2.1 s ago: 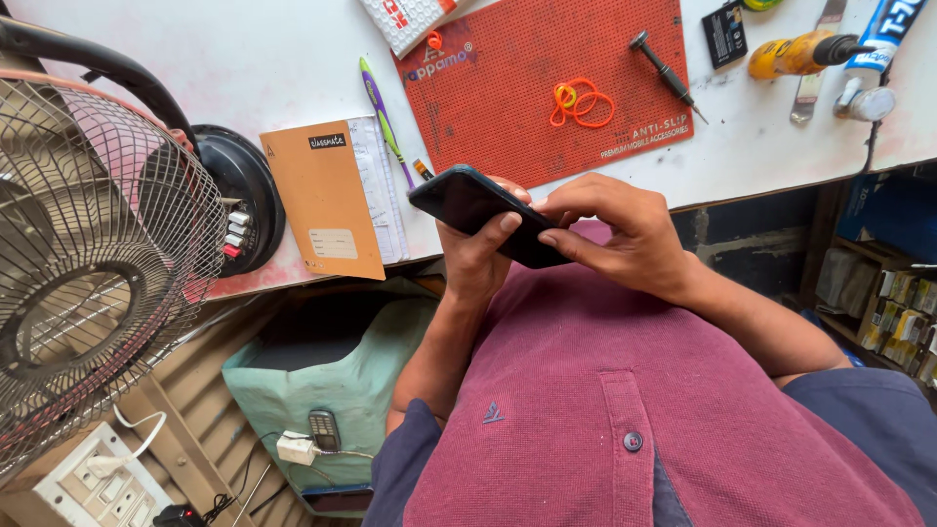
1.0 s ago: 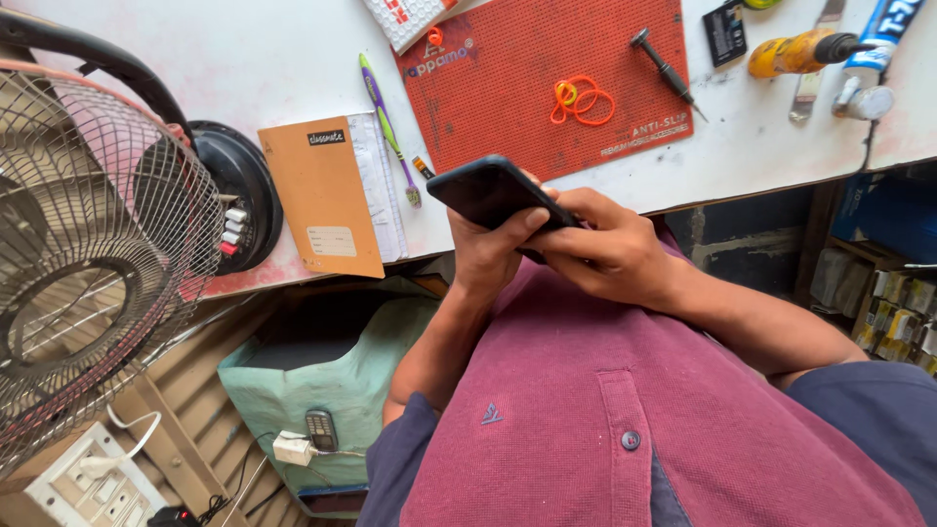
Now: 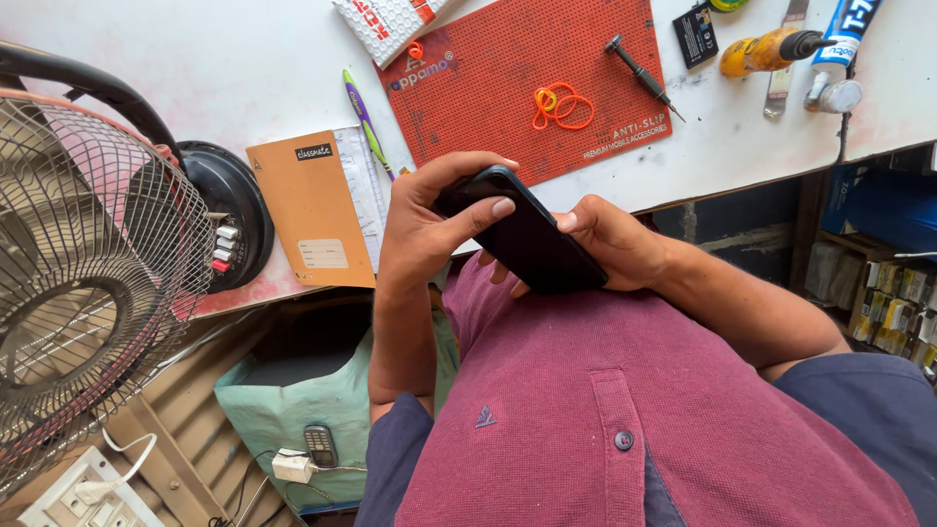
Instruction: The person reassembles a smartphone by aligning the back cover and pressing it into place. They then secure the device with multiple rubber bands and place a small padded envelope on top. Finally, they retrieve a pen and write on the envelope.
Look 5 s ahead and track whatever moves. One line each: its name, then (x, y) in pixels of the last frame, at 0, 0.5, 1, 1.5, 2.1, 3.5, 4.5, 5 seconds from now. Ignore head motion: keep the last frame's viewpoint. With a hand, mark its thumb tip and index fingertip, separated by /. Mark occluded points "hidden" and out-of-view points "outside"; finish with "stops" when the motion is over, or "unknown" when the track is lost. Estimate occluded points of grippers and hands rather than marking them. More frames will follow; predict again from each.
black Vivo smartphone: (527, 231) (529, 237) (528, 238) (528, 237) (517, 233) (475, 165) (452, 161) (448, 171)
orange rubber band: (542, 116) (542, 116) (542, 116) (542, 116) (542, 116) (542, 116) (542, 116) (557, 91)
left hand: (508, 208)/(507, 168) (515, 215)/(516, 174) (516, 215)/(516, 174) (517, 213)/(515, 173) (508, 203)/(506, 159) (462, 173)/(449, 137) (442, 167)/(440, 139) (432, 170)/(435, 146)
right hand: (560, 220)/(491, 247) (567, 225)/(499, 239) (567, 226)/(500, 245) (565, 226)/(502, 249) (563, 213)/(486, 242) (522, 214)/(516, 155) (563, 110)/(563, 94) (564, 99)/(565, 90)

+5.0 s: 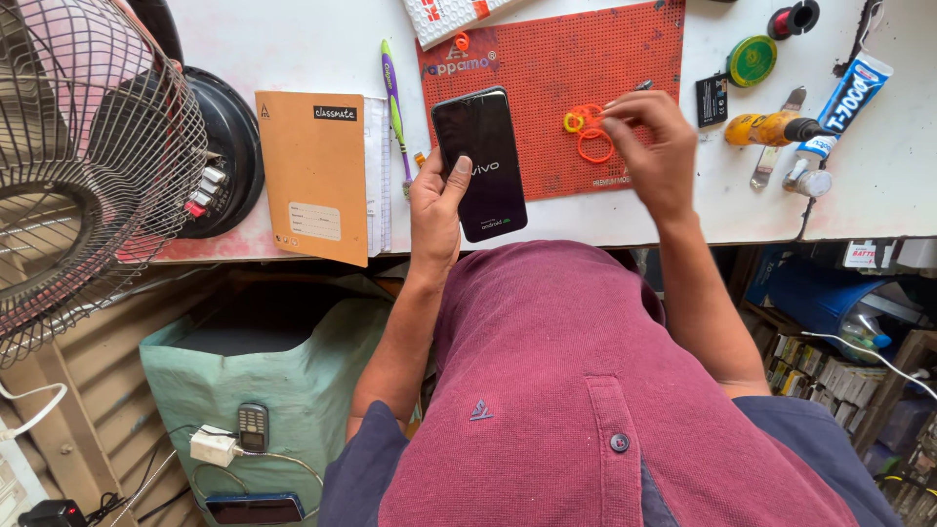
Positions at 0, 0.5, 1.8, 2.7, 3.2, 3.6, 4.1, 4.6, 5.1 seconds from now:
black Vivo smartphone: (480, 164) (494, 170) (526, 182) (510, 140) (392, 49) (470, 89) (400, 46) (509, 100) (603, 184)
orange rubber band: (590, 116) (636, 153) (554, 176) (524, 131) (552, 205) (592, 111) (549, 177) (645, 220) (630, 188)
left hand: (465, 159)/(472, 136) (490, 161)/(492, 142) (545, 184)/(540, 182) (505, 126)/(482, 90) (335, 30)/(355, 1) (396, 71)/(409, 18) (326, 25)/outside (436, 72)/(441, 12) (612, 190)/(605, 132)
right hand: (604, 123)/(607, 115) (653, 129)/(657, 109) (584, 171)/(589, 156) (532, 208)/(563, 138) (656, 337)/(665, 335) (629, 245)/(671, 123) (704, 300)/(680, 301) (655, 249)/(668, 122) (617, 249)/(645, 145)

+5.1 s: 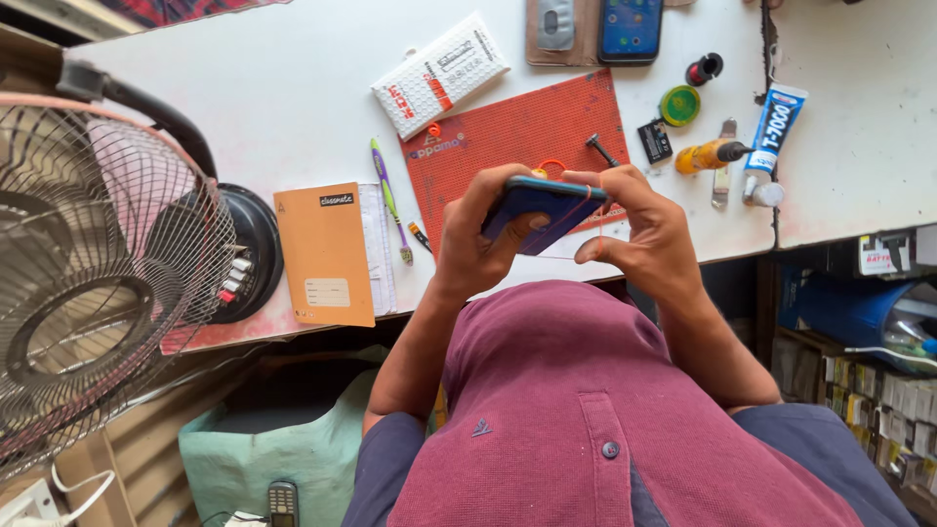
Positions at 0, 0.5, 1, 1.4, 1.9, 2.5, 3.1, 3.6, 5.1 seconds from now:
black Vivo smartphone: (542, 214) (541, 222) (416, 202) (424, 196) (499, 193) (514, 193) (522, 195) (566, 222) (583, 278)
orange rubber band: (574, 217) (577, 218) (412, 186) (418, 182) (484, 175) (501, 169) (509, 166) (553, 198) hidden
yellow rubber band: (539, 173) (539, 173) (539, 176) (544, 166) (572, 170) (521, 221) (542, 254) (576, 182) (638, 280)
left hand: (548, 217)/(529, 173) (543, 233)/(542, 194) (377, 209)/(357, 182) (363, 208)/(367, 184) (477, 230)/(464, 182) (515, 223)/(515, 218) (515, 222)/(517, 220) (549, 242)/(517, 176) (566, 266)/(583, 248)
right hand: (567, 266)/(571, 180) (575, 237)/(568, 214) (548, 194)/(548, 181) (545, 171)/(551, 163) (582, 163)/(593, 152) (535, 219)/(541, 204) (551, 245)/(541, 176) (591, 193)/(594, 176) (687, 361)/(710, 272)

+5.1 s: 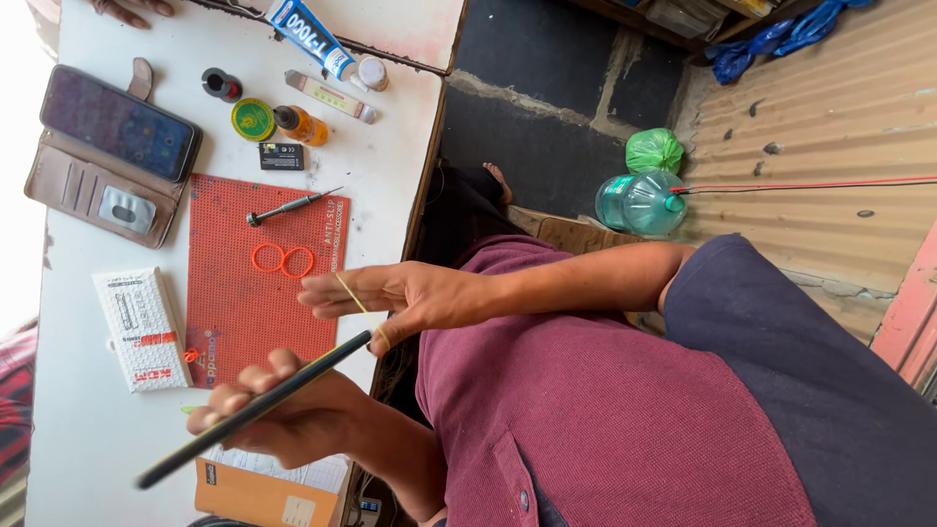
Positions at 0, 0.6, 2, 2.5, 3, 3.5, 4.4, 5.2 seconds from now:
black Vivo smartphone: (256, 408) (347, 331) (212, 373) (211, 388) (205, 393) (257, 389) (267, 418) (252, 414)
orange rubber band: hidden (327, 348) (206, 391) (215, 406) (214, 410) (244, 402) (258, 429) (247, 408)
yellow rubber band: (348, 294) (367, 297) (212, 361) (209, 377) (202, 381) (262, 379) (271, 403) (261, 399)
orange rubber band: (268, 258) (268, 258) (268, 258) (268, 258) (268, 258) (268, 258) (268, 258) (297, 294)
left hand: (220, 436)/(210, 411) (361, 332)/(338, 328) (188, 371)/(173, 364) (178, 393)/(162, 393) (183, 398)/(169, 397) (239, 384)/(225, 370) (273, 412)/(250, 403) (280, 416)/(188, 411)
right hand: (376, 354)/(306, 283) (389, 333)/(346, 302) (228, 335)/(203, 329) (277, 349)/(223, 351) (282, 359)/(218, 359) (228, 338)/(216, 333) (249, 299)/(242, 291) (239, 335)/(210, 322)

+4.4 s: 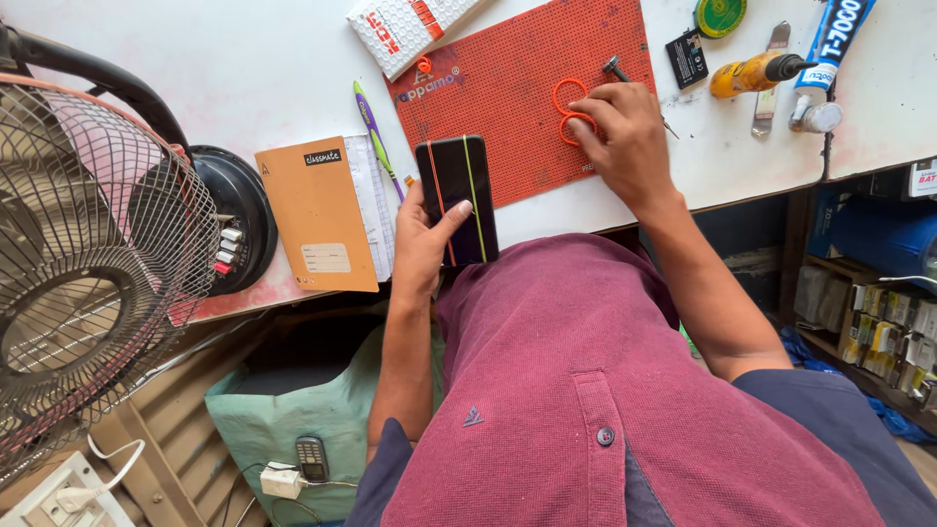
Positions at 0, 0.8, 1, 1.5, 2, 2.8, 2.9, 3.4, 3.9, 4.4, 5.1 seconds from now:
black Vivo smartphone: (457, 201) (474, 194) (494, 208) (316, 161) (416, 163) (413, 143) (410, 139) (495, 184) (461, 166) (533, 186) (534, 245)
orange rubber band: (441, 198) (479, 185) (431, 176) (284, 147) (384, 138) (389, 112) (384, 117) (493, 166) (446, 131) (520, 166) (516, 177)
yellow rubber band: (474, 198) (497, 195) (503, 218) (337, 160) (436, 173) (428, 155) (424, 147) (511, 201) (476, 180) (553, 206) (537, 262)
orange rubber band: (570, 97) (588, 160) (535, 171) (480, 180) (544, 161) (493, 167) (494, 175) (529, 177) (506, 165) (561, 174) (559, 237)
left hand: (471, 206)/(457, 174) (477, 217)/(454, 130) (488, 221)/(491, 137) (336, 176)/(299, 138) (415, 182)/(375, 144) (407, 150)/(383, 93) (400, 142)/(379, 86) (489, 198)/(482, 149) (456, 170)/(444, 110) (520, 195)/(508, 126) (541, 240)/(522, 190)
right hand: (572, 120)/(579, 108) (578, 149)/(576, 110) (531, 208)/(537, 121) (616, 223)/(628, 221) (724, 182)/(710, 107) (614, 266)/(624, 269) (645, 308)/(652, 307) (704, 190)/(611, 126) (619, 246)/(630, 260) (648, 198)/(649, 117) (538, 203)/(544, 205)

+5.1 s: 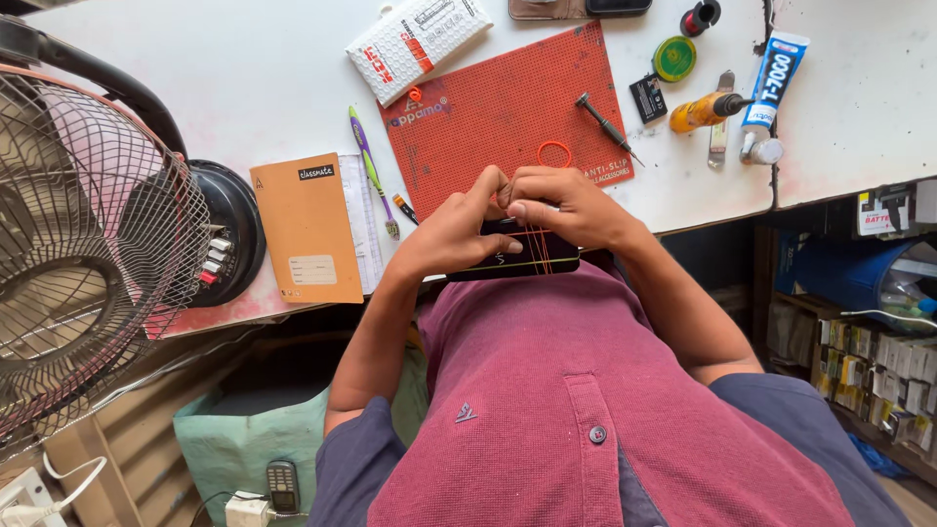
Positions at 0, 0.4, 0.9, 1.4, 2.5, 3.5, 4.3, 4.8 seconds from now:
black Vivo smartphone: (512, 249) (495, 217) (490, 191) (493, 193) (497, 202) (428, 162) (472, 151) (516, 172)
orange rubber band: (496, 185) (495, 193) (485, 158) (489, 160) (495, 172) (428, 185) (477, 175) (528, 188)
yellow rubber band: (515, 265) (501, 230) (498, 204) (500, 206) (503, 218) (429, 147) (472, 148) (513, 148)
orange rubber band: (537, 249) (513, 197) (505, 166) (508, 166) (516, 172) (382, 153) (411, 162) (482, 220)
orange rubber band: (553, 155) (553, 155) (553, 155) (553, 155) (553, 155) (556, 152) (513, 148) (524, 150)
left hand: (520, 245)/(502, 198) (493, 213)/(482, 177) (485, 183)/(474, 147) (486, 182)/(480, 143) (488, 192)/(484, 154) (417, 172)/(402, 146) (458, 177)/(447, 161) (488, 191)/(481, 140)
right hand: (516, 209)/(522, 213) (545, 177)/(533, 159) (537, 192)/(537, 136) (536, 197)/(538, 142) (549, 191)/(543, 153) (566, 145)/(574, 146) (504, 191)/(538, 109) (536, 167)/(540, 159)

